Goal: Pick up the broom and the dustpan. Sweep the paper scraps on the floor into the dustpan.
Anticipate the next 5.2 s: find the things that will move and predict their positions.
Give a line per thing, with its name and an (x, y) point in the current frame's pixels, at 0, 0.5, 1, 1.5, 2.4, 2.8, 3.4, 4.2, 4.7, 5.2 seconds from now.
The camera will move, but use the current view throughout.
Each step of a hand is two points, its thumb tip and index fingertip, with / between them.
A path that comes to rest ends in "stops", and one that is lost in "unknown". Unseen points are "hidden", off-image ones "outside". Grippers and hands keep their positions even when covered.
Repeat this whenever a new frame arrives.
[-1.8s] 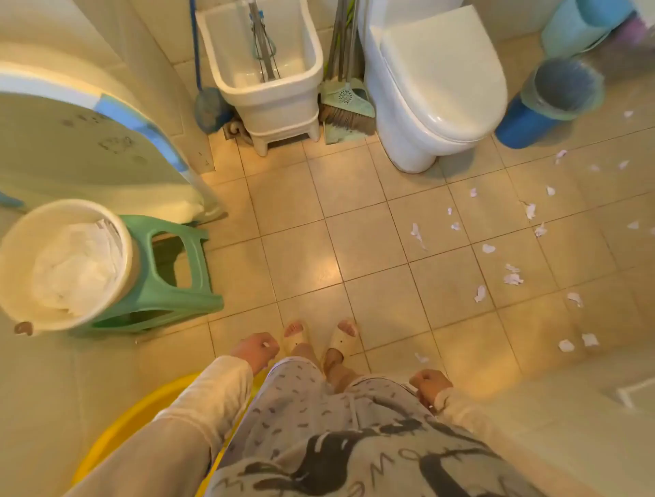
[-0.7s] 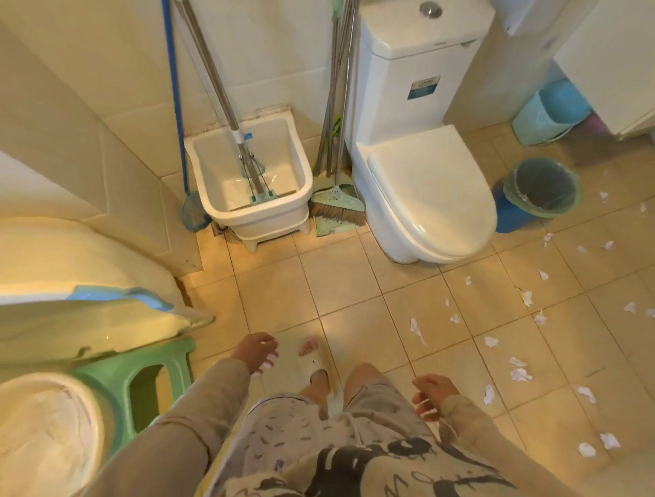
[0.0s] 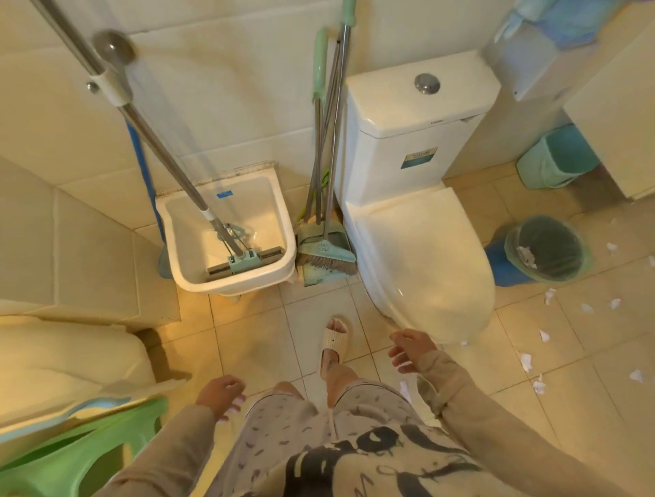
green broom with metal pole: (336, 143) (336, 143) (336, 143) (336, 143) (350, 200) (354, 248) (331, 307) (357, 411) (381, 474) (394, 460)
green long-handled dustpan: (322, 258) (322, 258) (322, 258) (322, 258) (318, 185) (312, 201) (294, 238) (334, 388) (348, 423) (357, 420)
left hand: (239, 385)/(242, 391) (259, 325)/(261, 330) (290, 157)/(292, 162) (307, 76)/(332, 52) (313, 112)/(315, 122) (314, 159)/(312, 172) (332, 216)/(328, 225) (368, 356)/(379, 340) (381, 360)/(385, 340) (377, 363)/(379, 348)
right hand: (395, 339)/(390, 340) (394, 305)/(390, 310) (354, 163)/(351, 167) (348, 51)/(339, 74) (339, 140)/(335, 132) (343, 188)/(348, 178) (278, 277)/(303, 281) (330, 472)/(331, 476) outside outside

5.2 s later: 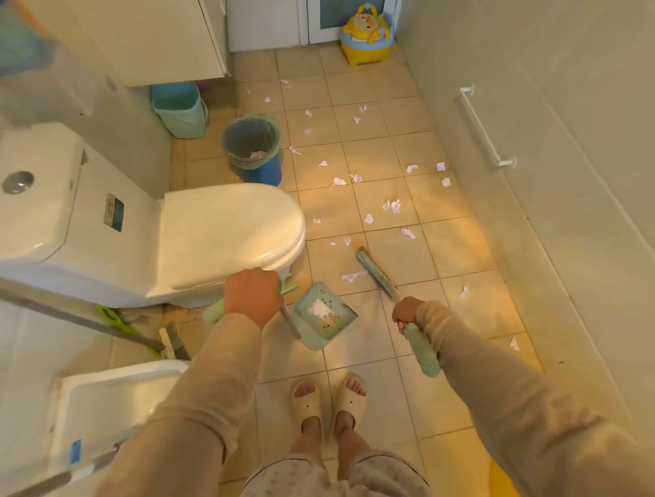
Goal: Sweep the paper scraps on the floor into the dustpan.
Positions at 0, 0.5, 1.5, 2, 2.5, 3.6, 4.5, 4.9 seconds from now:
green broom with metal pole: (395, 297) (398, 339) (457, 379) (598, 392) (616, 383) (582, 316) (552, 314) (543, 276)
green long-handled dustpan: (320, 315) (316, 323) (352, 310) (462, 308) (505, 304) (484, 280) (466, 274) (453, 265)
long white paper scrap: (353, 276) (317, 301) (366, 290) (488, 289) (537, 285) hidden hidden hidden
left hand: (277, 289)/(267, 285) (274, 285)/(264, 281) (334, 268)/(325, 259) (456, 257)/(446, 247) (511, 256)/(502, 245) (478, 236)/(468, 229) (456, 240)/(445, 235) (436, 237)/(426, 234)
right hand: (396, 320)/(397, 316) (409, 358)/(411, 357) (458, 408)/(460, 409) (590, 409)/(602, 409) (612, 394)/(621, 394) (571, 329)/(567, 331) (549, 338)/(556, 338) (545, 292)/(552, 290)

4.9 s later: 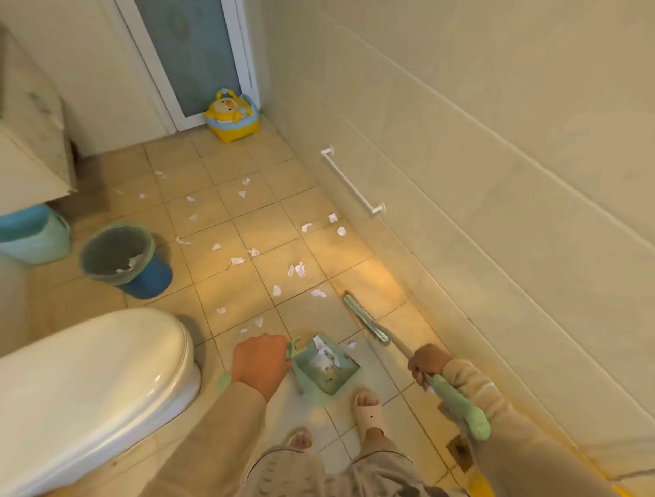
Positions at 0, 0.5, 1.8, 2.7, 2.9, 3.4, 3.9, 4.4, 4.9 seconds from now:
green broom with metal pole: (405, 351) (413, 318) (284, 307) (355, 284) (366, 288) (364, 316) (315, 299) (268, 322) (311, 332)
green long-handled dustpan: (325, 364) (346, 349) (254, 361) (292, 371) (294, 366) (295, 373) (281, 392) (247, 413) (249, 420)
left hand: (289, 352)/(281, 348) (294, 351)/(279, 349) (208, 385)/(193, 396) (225, 382)/(208, 386) (237, 385)/(221, 389) (230, 379)/(213, 380) (215, 428)/(196, 446) (206, 451)/(195, 464) (195, 451)/(190, 458)
right hand: (413, 367)/(414, 367) (436, 323)/(436, 317) (298, 311)/(304, 314) (369, 292)/(372, 292) (379, 297)/(381, 297) (380, 315)/(380, 312) (332, 303)/(333, 302) (287, 326)/(284, 325) (330, 330)/(326, 332)

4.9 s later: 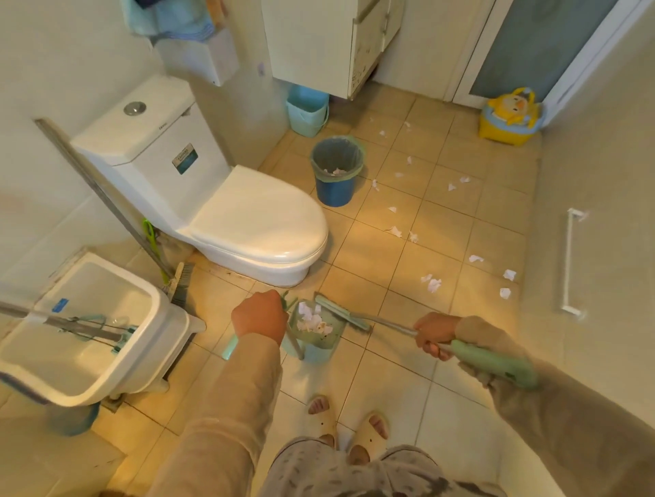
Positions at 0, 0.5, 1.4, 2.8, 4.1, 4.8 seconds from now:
green broom with metal pole: (405, 330) (433, 345) (527, 293) (492, 302) (512, 165) (509, 163)
green long-handled dustpan: (314, 330) (338, 316) (447, 268) (432, 253) (442, 187) (445, 182)
left hand: (276, 308)/(271, 309) (310, 288)/(300, 284) (427, 232)/(417, 227) (428, 213)/(425, 210) (416, 168)/(403, 165) (413, 164)/(398, 163)
right hand: (421, 345)/(416, 344) (440, 363)/(440, 364) (528, 310)/(537, 306) (497, 324)/(502, 316) (520, 177)/(523, 170) (519, 167)/(524, 158)

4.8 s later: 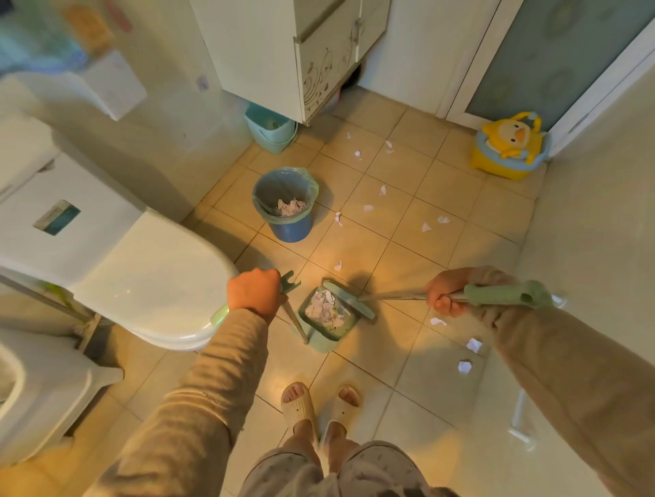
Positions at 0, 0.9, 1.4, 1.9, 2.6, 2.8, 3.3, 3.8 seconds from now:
green broom with metal pole: (420, 296) (386, 297) (409, 318) (473, 355) (499, 411) (501, 400) (489, 411) (530, 394)
green long-handled dustpan: (327, 316) (316, 308) (326, 318) (396, 324) (424, 313) (430, 306) (433, 307) (444, 307)
small white paper scrap: (338, 266) (325, 292) hidden hidden hidden hidden hidden hidden
left hand: (284, 290)/(268, 283) (268, 286)/(251, 281) (280, 281)/(266, 272) (371, 282)/(364, 266) (433, 270)/(431, 257) (436, 266)/(436, 252) (447, 259)/(447, 244) (447, 262)/(446, 246)
right hand: (434, 301)/(436, 298) (400, 310)/(403, 308) (422, 340)/(422, 338) (465, 391)/(468, 393) (478, 426)/(479, 429) (481, 419)/(481, 416) (480, 435)/(486, 436) (518, 416)/(517, 415)

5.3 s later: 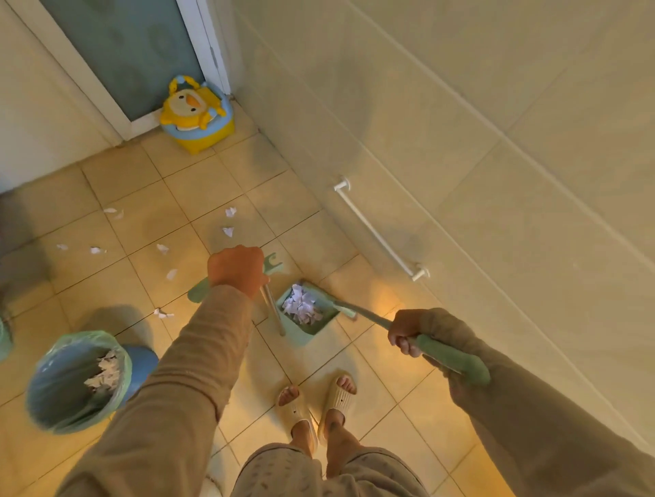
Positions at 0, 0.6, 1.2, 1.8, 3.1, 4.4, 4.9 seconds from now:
green broom with metal pole: (386, 324) (376, 319) (276, 260) (201, 232) (217, 260) (257, 157) (244, 127)
green long-handled dustpan: (305, 313) (291, 325) (212, 335) (176, 328) (171, 351) (201, 223) (206, 196)
left hand: (267, 271)/(251, 259) (244, 298)/(231, 291) (147, 351)/(129, 353) (128, 379)/(114, 394) (115, 383)/(102, 403) (162, 235)/(146, 242) (163, 206)/(148, 213)
right hand: (395, 344)/(398, 347) (390, 340)/(390, 341) (297, 272)/(297, 271) (222, 236)/(224, 240) (245, 251)/(249, 255) (280, 166)/(281, 163) (258, 134)/(262, 126)

